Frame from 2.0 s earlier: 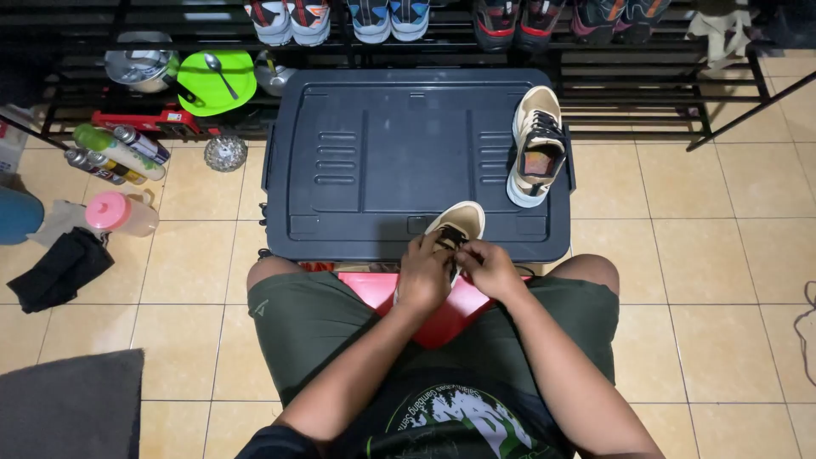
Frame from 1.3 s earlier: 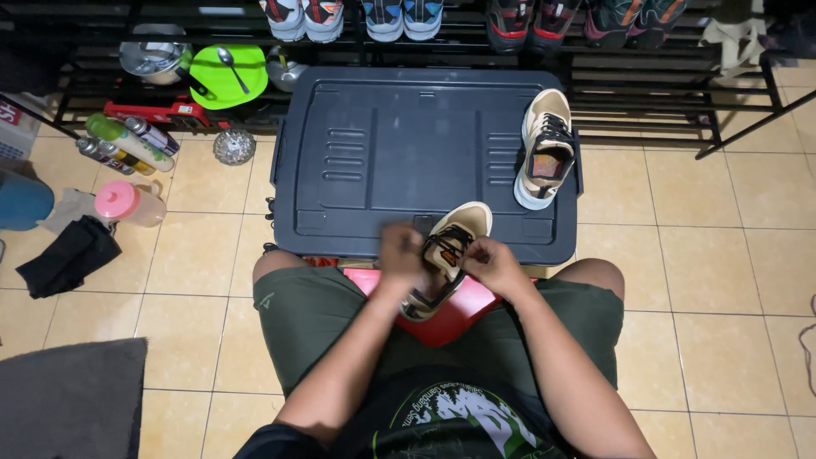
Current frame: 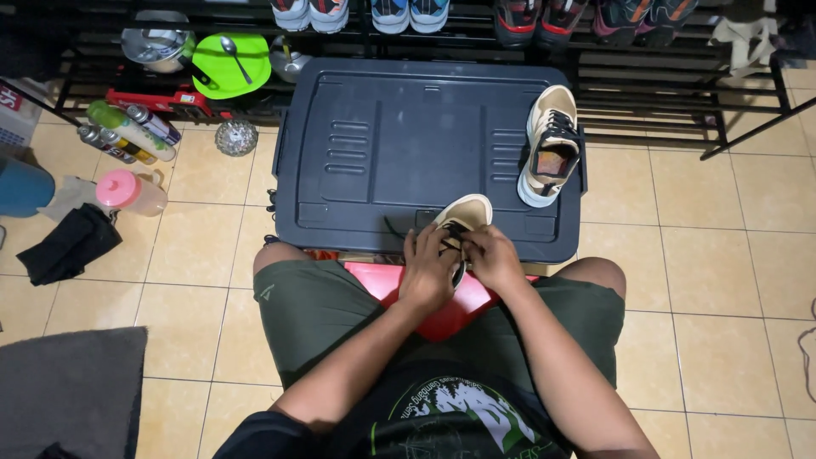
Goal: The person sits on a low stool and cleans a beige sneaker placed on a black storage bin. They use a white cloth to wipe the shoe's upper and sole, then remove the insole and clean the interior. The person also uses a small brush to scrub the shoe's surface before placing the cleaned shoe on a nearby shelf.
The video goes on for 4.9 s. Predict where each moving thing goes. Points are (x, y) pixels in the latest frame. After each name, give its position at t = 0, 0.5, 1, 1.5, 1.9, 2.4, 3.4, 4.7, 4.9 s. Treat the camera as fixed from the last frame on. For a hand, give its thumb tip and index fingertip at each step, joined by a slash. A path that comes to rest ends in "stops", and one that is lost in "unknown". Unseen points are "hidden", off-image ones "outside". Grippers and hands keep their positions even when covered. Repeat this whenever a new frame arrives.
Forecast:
beige sneaker: (451, 245) (462, 251) (465, 254) (461, 257) (457, 261) (452, 259) (455, 260) (449, 257) (445, 264)
black shoelace: (451, 235) (465, 246) (462, 243) (459, 244) (458, 247) (450, 244) (452, 240) (470, 260) (468, 262)
left hand: (457, 267)/(455, 262) (466, 282)/(460, 277) (451, 277)/(449, 283) (440, 263)/(443, 270) (435, 260)/(437, 267) (428, 246)/(423, 246) (451, 238)/(444, 236) (458, 257)/(452, 248) (461, 268)/(451, 253)
right hand: (466, 244)/(462, 236) (475, 241)/(473, 245) (479, 239)/(479, 239) (470, 245)/(470, 248) (468, 254)/(468, 256) (454, 251)/(462, 239) (463, 250)/(464, 235) (610, 214)/(609, 202) (476, 230)/(474, 223)

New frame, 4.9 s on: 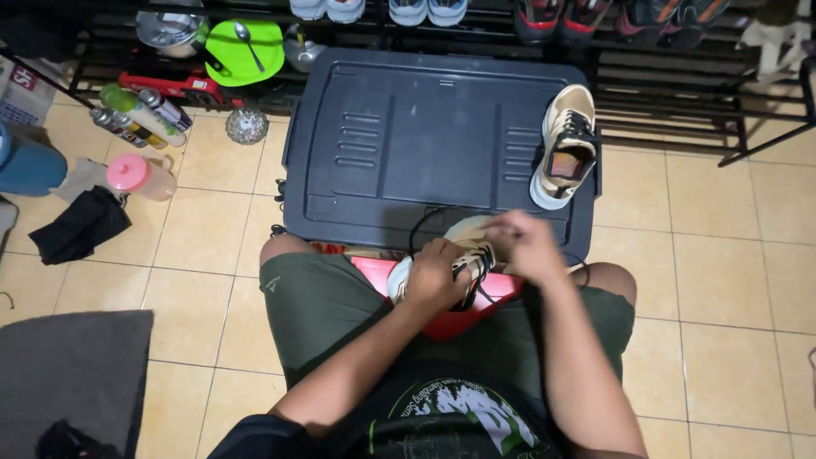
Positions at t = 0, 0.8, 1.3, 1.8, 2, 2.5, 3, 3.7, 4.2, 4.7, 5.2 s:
black shoelace: (478, 264) (475, 277) (472, 276) (473, 278) (473, 280) (481, 283) (481, 285) (477, 282) (471, 266) (463, 261) (459, 239)
left hand: (471, 270)/(461, 254) (474, 280)/(465, 265) (467, 285)/(461, 272) (469, 289)/(460, 280) (471, 292)/(462, 284) (473, 293)/(465, 291) (473, 294)/(467, 291) (474, 286)/(470, 271) (463, 271)/(466, 244) (450, 263)/(457, 236) (423, 244)/(434, 233)
right hand: (488, 233)/(486, 225) (481, 256)/(470, 263) (477, 258)/(470, 262) (473, 262)/(472, 269) (474, 266)/(474, 273) (480, 263)/(481, 267) (474, 271)/(479, 277) (474, 265)/(470, 262) (477, 262)/(478, 252) (457, 266)/(463, 264) (498, 249)/(488, 249)

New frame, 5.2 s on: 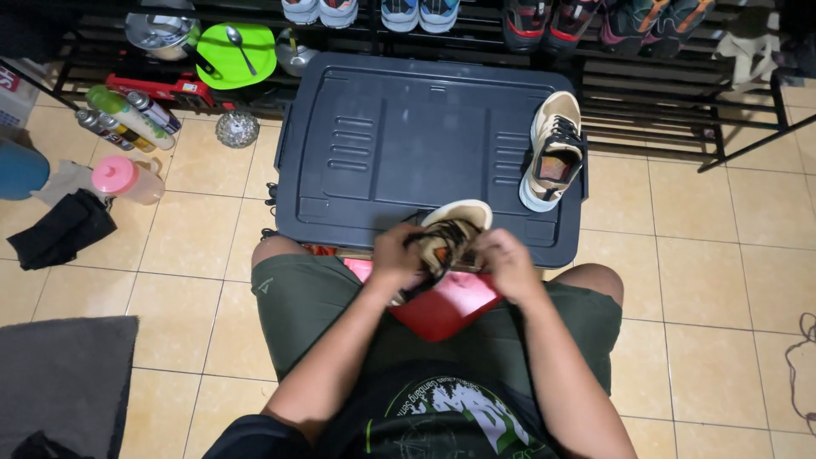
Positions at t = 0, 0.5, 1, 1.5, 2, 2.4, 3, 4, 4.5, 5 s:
beige sneaker: (440, 249) (438, 250) (443, 251) (447, 265) (458, 267) (456, 268) (450, 265) (440, 263) stops
black shoelace: (451, 236) (457, 237) (455, 238) (451, 245) (462, 260) (464, 255) (459, 252) (439, 246) (441, 240) (449, 238)
left hand: (416, 241)/(426, 230) (406, 244)/(418, 235) (413, 248)/(424, 240) (425, 270)/(432, 259) (427, 275)/(431, 265) (443, 259)/(453, 255) (444, 263)/(446, 264) (396, 223)/(395, 229) (405, 257)/(427, 228) (418, 261)/(419, 237)
right hand: (490, 246)/(480, 246) (662, 253)/(663, 255) (598, 280)/(609, 278) (465, 254)/(462, 248) (442, 301)/(443, 303) (429, 319)/(432, 321) (433, 314)/(435, 315) (446, 312)/(444, 315) (540, 301)/(532, 285) (658, 260)/(662, 262)

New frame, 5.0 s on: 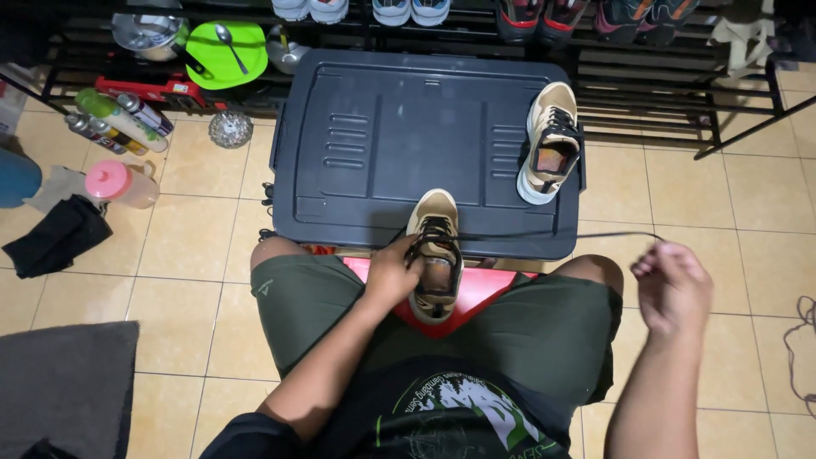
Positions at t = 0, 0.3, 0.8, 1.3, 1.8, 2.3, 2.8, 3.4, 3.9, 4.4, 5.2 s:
left hand: (419, 259)/(419, 235) (440, 237)/(444, 207) (452, 232)/(452, 229) (454, 253)/(453, 251) (449, 256)/(445, 255) (455, 251)/(450, 253) (439, 270)/(423, 208) (421, 252)/(422, 237) (429, 235)/(425, 233) (437, 236)/(433, 238) (452, 245)/(447, 245)
right hand: (657, 251)/(661, 252) (493, 228)/(490, 218) (458, 265)/(466, 252) (472, 262)/(463, 256) (470, 264)/(463, 256) (465, 253)/(462, 246) (564, 225)/(561, 224) (593, 223)/(593, 224) (469, 249)/(460, 241) (467, 250)/(462, 248) (468, 257)/(465, 259)

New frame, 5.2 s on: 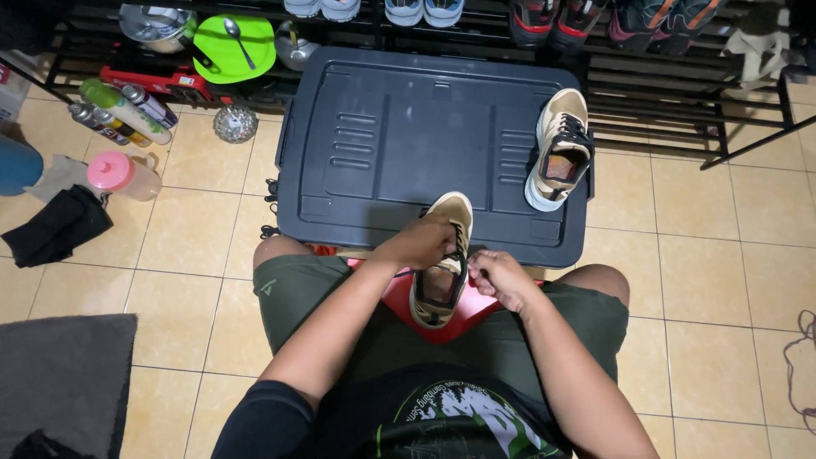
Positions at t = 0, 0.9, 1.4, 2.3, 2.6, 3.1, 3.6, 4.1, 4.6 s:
left hand: (457, 250)/(451, 250) (456, 250)/(452, 254) (456, 246)/(452, 250) (456, 250)/(453, 252) (458, 248)/(454, 253) (455, 255)/(454, 256) (458, 254)/(456, 256) (432, 249)/(434, 235) (425, 240)/(430, 220)
right hand: (472, 263)/(469, 265) (473, 262)/(473, 268) (471, 265)/(468, 262) (473, 262)/(468, 260) (471, 265)/(466, 259) (472, 261)/(471, 266) (473, 267)/(470, 259) (473, 272)/(471, 274) (469, 252)/(467, 233)

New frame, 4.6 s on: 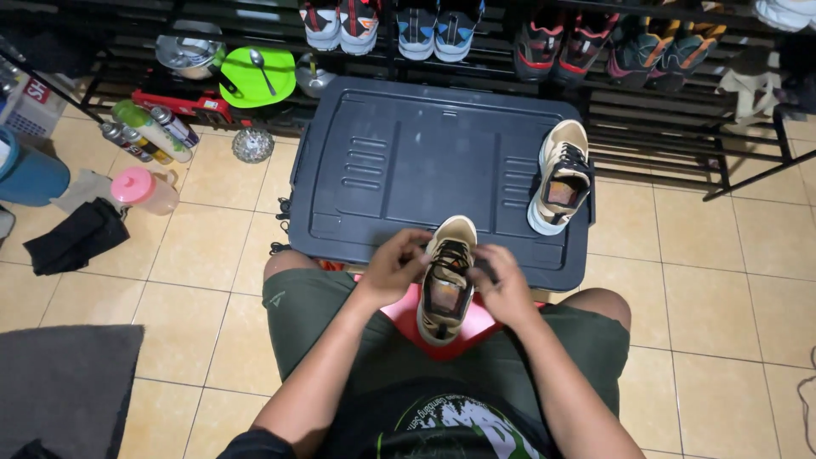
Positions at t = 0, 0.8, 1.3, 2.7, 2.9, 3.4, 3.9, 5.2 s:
beige sneaker: (446, 279) (451, 279) (450, 280) (449, 283) (445, 281) (446, 279) (442, 280) (430, 256)
black shoelace: (451, 258) (461, 257) (459, 258) (455, 260) (445, 259) (445, 253) (431, 262) (441, 241)
left hand: (429, 257)/(434, 237) (431, 281)/(431, 270) (425, 272)/(430, 274) (427, 274)/(430, 265) (430, 274)/(431, 264) (429, 263)/(434, 261) (377, 240)/(394, 243) (417, 215)/(413, 234)
right hand: (471, 270)/(470, 252) (797, 298)/(802, 300) (495, 298)/(494, 271) (554, 242)/(556, 223) (445, 259)/(442, 253) (438, 266)/(440, 266) (434, 283)/(439, 260) (467, 270)/(489, 271)

